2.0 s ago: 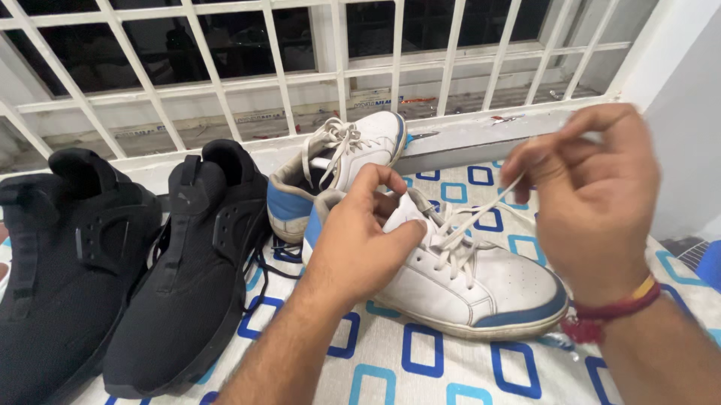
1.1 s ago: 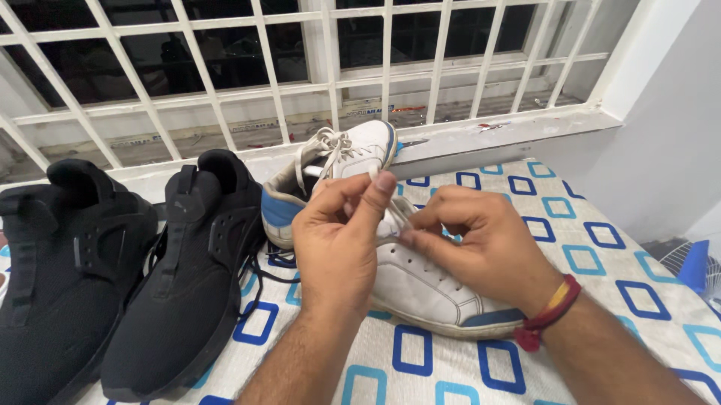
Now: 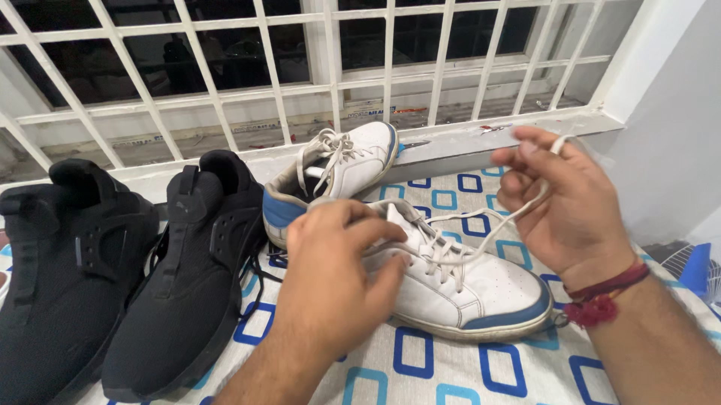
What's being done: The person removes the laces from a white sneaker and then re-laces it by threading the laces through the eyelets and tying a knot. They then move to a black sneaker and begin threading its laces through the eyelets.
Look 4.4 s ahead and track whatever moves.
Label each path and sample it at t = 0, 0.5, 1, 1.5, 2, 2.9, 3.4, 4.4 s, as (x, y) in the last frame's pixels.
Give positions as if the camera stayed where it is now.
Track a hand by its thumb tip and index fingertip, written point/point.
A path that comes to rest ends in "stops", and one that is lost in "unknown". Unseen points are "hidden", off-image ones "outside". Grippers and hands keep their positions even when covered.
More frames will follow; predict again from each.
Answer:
white sneaker with blue trim: (426, 276) (428, 277) (425, 275) (430, 277) (441, 287) stops
white shoelace: (462, 253) (459, 264) (452, 261) (449, 262) (458, 270) (443, 263) (438, 269) (435, 273)
left hand: (400, 259)/(398, 241) (408, 277)/(397, 246) (404, 279)/(395, 250) (408, 286)/(401, 256) (400, 289)/(410, 265) (399, 260)/(405, 239) (397, 261)/(404, 241) (397, 257)/(384, 232)
right hand: (535, 149)/(522, 138) (471, 185)/(453, 171) (490, 198)/(487, 186) (464, 206)/(448, 234) (488, 211)/(459, 226) (447, 234)/(436, 225) (431, 252)/(425, 239) (424, 259)/(414, 230)

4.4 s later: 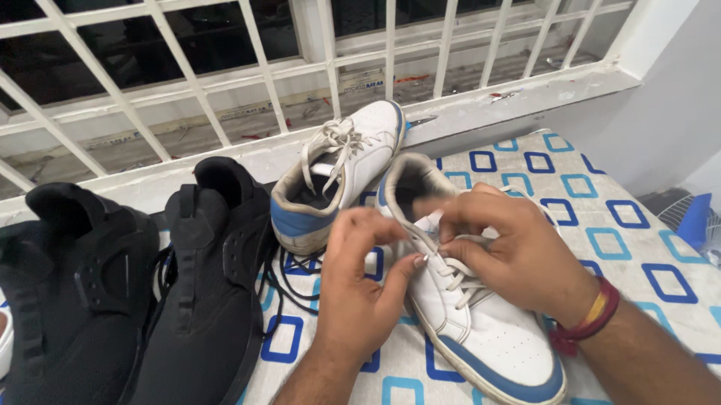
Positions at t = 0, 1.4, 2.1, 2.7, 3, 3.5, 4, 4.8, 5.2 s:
white sneaker with blue trim: (464, 283) (468, 276) (463, 269) (463, 269) (463, 269) (463, 269) (460, 269) (428, 275) (435, 280)
white shoelace: (457, 268) (453, 254) (453, 251) (455, 254) (456, 253) (455, 250) (455, 251) (433, 258) (464, 247)
left hand: (417, 255)/(402, 231) (321, 219)/(335, 222) (353, 219)/(371, 222) (410, 233)/(404, 234) (419, 248)/(413, 243) (366, 223)/(368, 228) (421, 248)/(413, 235) (381, 229)/(373, 201) (484, 297)/(454, 258)
right hand: (443, 253)/(432, 225) (485, 218)/(427, 221) (539, 151)/(497, 157) (484, 222)/(476, 216) (482, 222)/(473, 217) (516, 184)/(507, 170) (585, 135)/(559, 132) (545, 172)/(521, 134) (453, 233)/(439, 204)

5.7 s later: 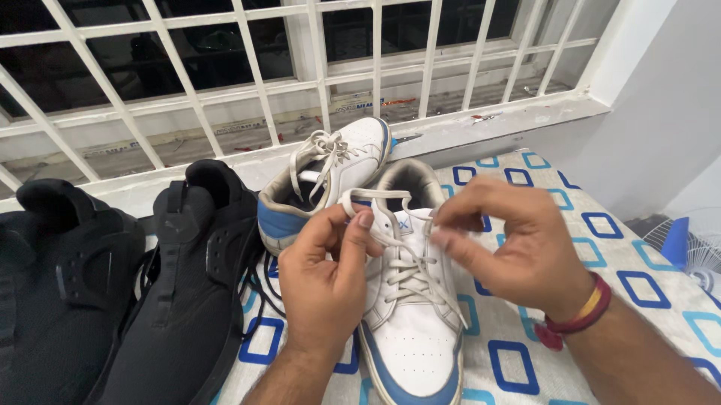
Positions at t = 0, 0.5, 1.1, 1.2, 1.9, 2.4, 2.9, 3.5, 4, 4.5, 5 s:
white shoelace: (406, 264) (412, 263) (410, 248) (410, 248) (413, 269) (412, 273) (412, 271) (417, 267) (417, 266) (421, 262) (415, 257)
left hand: (364, 221)/(368, 216) (374, 231)/(354, 192) (407, 257)/(375, 255) (402, 255)/(376, 259) (393, 254)/(382, 263) (390, 253)/(382, 261) (389, 256)/(381, 263) (391, 258)/(378, 245) (397, 268)/(399, 256) (402, 262)/(393, 258) (371, 254)/(369, 244)
right hand: (432, 242)/(433, 221) (456, 227)/(427, 228) (435, 231)/(422, 218) (427, 240)/(419, 231) (432, 250)/(433, 239) (426, 259)/(428, 248) (409, 244)/(415, 222) (421, 223)/(402, 220) (424, 218)/(407, 215) (420, 208)/(405, 208) (409, 207)/(397, 207)

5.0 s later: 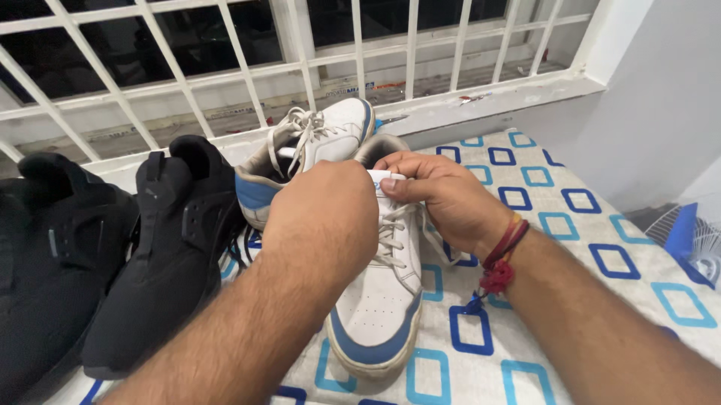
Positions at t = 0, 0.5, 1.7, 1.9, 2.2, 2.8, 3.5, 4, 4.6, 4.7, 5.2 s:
white shoelace: (390, 231) (383, 224) (394, 240) (393, 241) (398, 237) (370, 235) (375, 229) (364, 223) (375, 218) (383, 216) (404, 222)
left hand: (346, 228)/(347, 218) (360, 225)/(347, 220) (376, 240)/(376, 230) (376, 242)/(370, 237) (374, 232)/(370, 235) (286, 205)/(290, 203) (341, 204)/(345, 203) (221, 179)/(230, 187) (393, 249)/(369, 192) (389, 250)/(372, 194) (360, 216)/(361, 199)
right hand: (386, 183)/(376, 184) (385, 179)/(369, 182) (389, 197)/(400, 189) (386, 197)/(397, 187) (388, 196)/(398, 186) (382, 204)/(379, 190) (435, 173)/(406, 93) (384, 230)/(363, 216) (394, 219)/(359, 164) (415, 187)/(392, 128) (503, 117)/(522, 113)

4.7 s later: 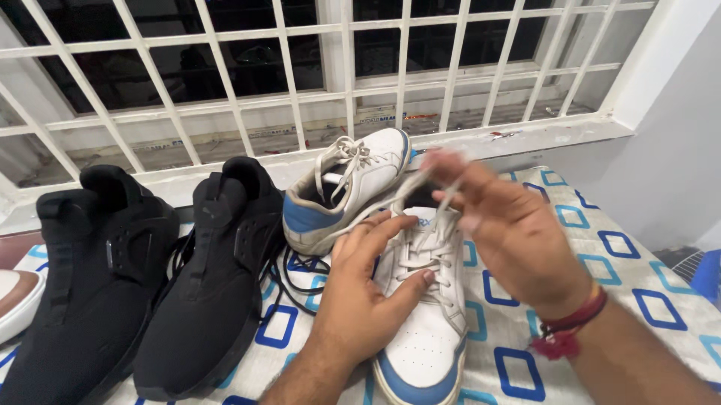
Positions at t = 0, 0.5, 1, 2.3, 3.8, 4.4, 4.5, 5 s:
white shoelace: (428, 247) (437, 252) (440, 284) (415, 266) (423, 265) (421, 266) (424, 265) (410, 257)
left hand: (427, 280)/(412, 224) (401, 244)/(401, 227) (403, 236)/(381, 207) (394, 241)/(393, 237) (400, 229)/(398, 225) (403, 226)/(393, 232) (401, 224)/(397, 235) (268, 175)/(287, 178)
right hand: (462, 221)/(442, 163) (543, 158)/(562, 155) (510, 272)/(510, 266) (415, 243)/(417, 228) (483, 198)/(449, 182) (479, 192)/(463, 179) (473, 196)/(459, 182) (461, 195)/(454, 192)

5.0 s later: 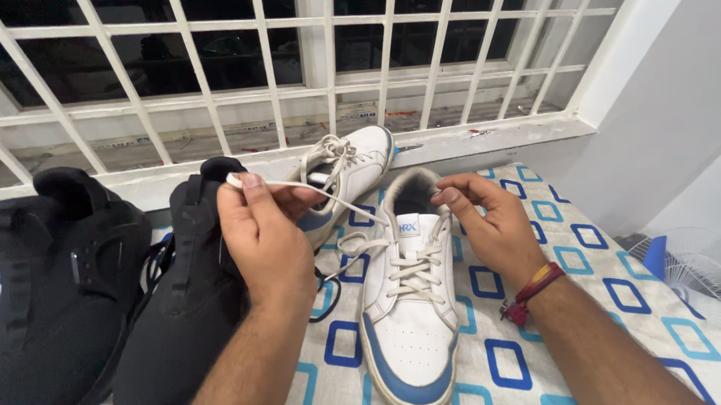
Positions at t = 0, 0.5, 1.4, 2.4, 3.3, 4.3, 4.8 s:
left hand: (251, 176)/(271, 179) (378, 209)/(386, 188) (379, 249)/(393, 215) (334, 217)/(344, 196) (337, 196)/(330, 195) (376, 231)/(387, 226) (340, 220)/(371, 218)
right hand: (445, 193)/(438, 189) (416, 249)/(394, 211) (474, 214)/(466, 137) (484, 182)/(482, 168) (469, 190)/(474, 171) (443, 213)/(434, 208) (431, 231)/(424, 190)

